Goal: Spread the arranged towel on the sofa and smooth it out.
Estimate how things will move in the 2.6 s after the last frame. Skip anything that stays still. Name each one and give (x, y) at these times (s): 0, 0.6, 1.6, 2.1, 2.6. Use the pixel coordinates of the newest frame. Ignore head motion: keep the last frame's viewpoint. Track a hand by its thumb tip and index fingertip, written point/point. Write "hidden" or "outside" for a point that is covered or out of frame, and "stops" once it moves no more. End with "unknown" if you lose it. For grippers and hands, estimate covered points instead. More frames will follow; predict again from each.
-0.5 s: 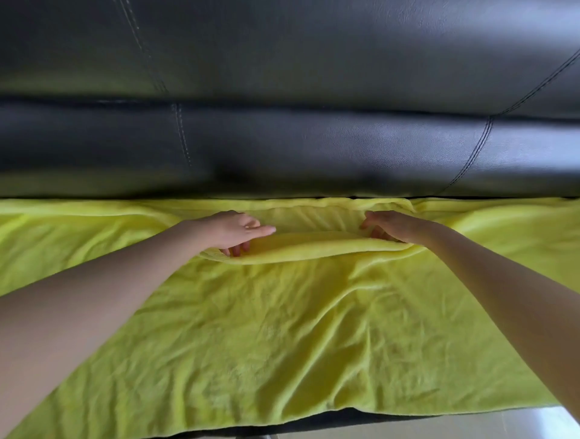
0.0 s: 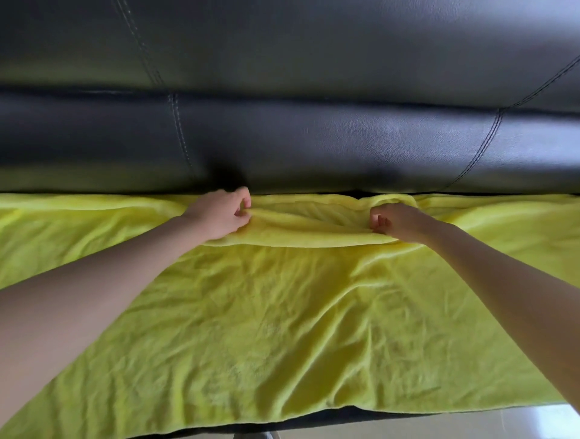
yellow towel: (295, 302) (295, 302) (294, 302) (296, 301) (310, 297)
left hand: (251, 212)/(247, 207) (259, 225)/(261, 189) (269, 250)/(267, 216) (297, 261)/(291, 227) (321, 309)/(322, 262)
right hand: (376, 229)/(374, 229) (362, 229)/(360, 230) (375, 199)/(376, 192) (415, 221)/(427, 205) (429, 264)/(458, 250)

